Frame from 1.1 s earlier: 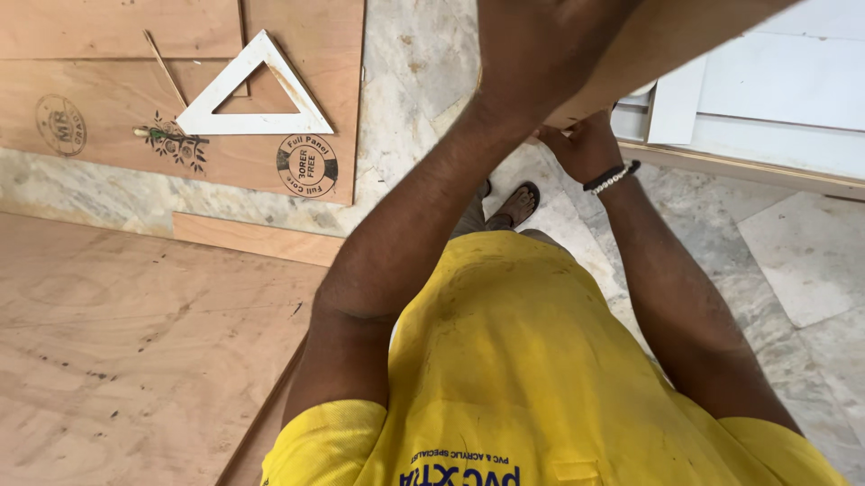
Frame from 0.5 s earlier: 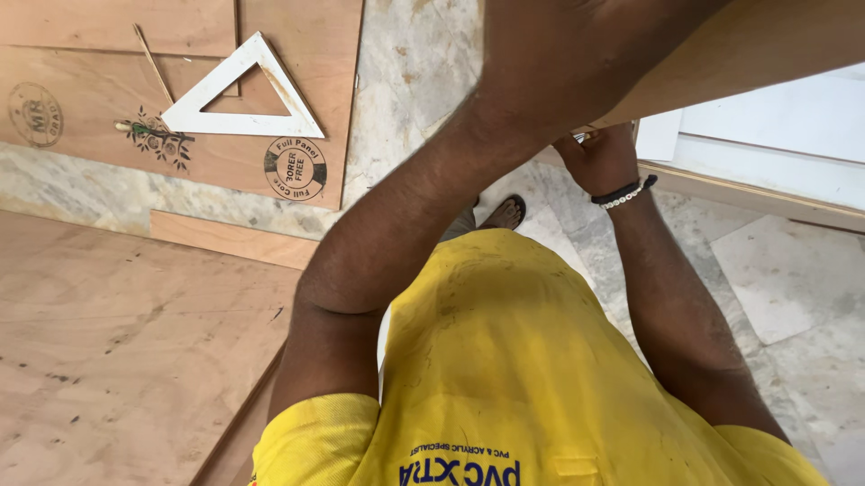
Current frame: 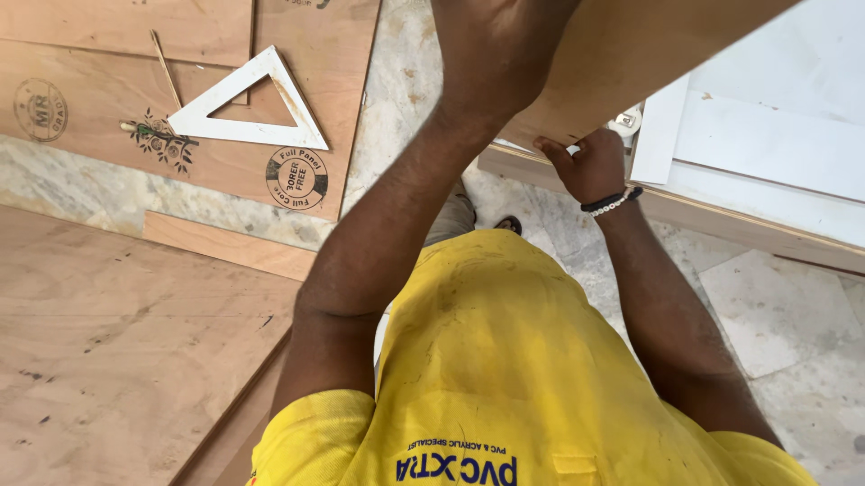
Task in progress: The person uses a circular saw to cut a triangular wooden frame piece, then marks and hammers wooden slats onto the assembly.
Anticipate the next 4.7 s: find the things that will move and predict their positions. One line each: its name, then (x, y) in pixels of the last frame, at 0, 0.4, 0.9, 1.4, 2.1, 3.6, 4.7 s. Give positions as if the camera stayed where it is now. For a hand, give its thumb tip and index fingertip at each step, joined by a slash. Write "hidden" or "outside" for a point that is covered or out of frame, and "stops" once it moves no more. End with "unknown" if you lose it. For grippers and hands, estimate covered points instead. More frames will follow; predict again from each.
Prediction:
brown plywood panel: (635, 57) (702, 65) (691, 64) (672, 55) (623, 48) (556, 160) outside
wooden-handled hammer: hidden hidden hidden hidden hidden (480, 199) (766, 207)
left hand: outside (631, 65)/(624, 36) (586, 75)/(585, 40) (592, 69)/(587, 34) (560, 108)/(538, 82) (552, 175)/(541, 129) (601, 70)/(588, 60)
right hand: (540, 141)/(549, 128) (536, 151)/(540, 137) (533, 154)/(539, 142) (535, 153)/(543, 142) (590, 130)/(619, 110) (457, 190)/(451, 194) (706, 233)/(733, 207)

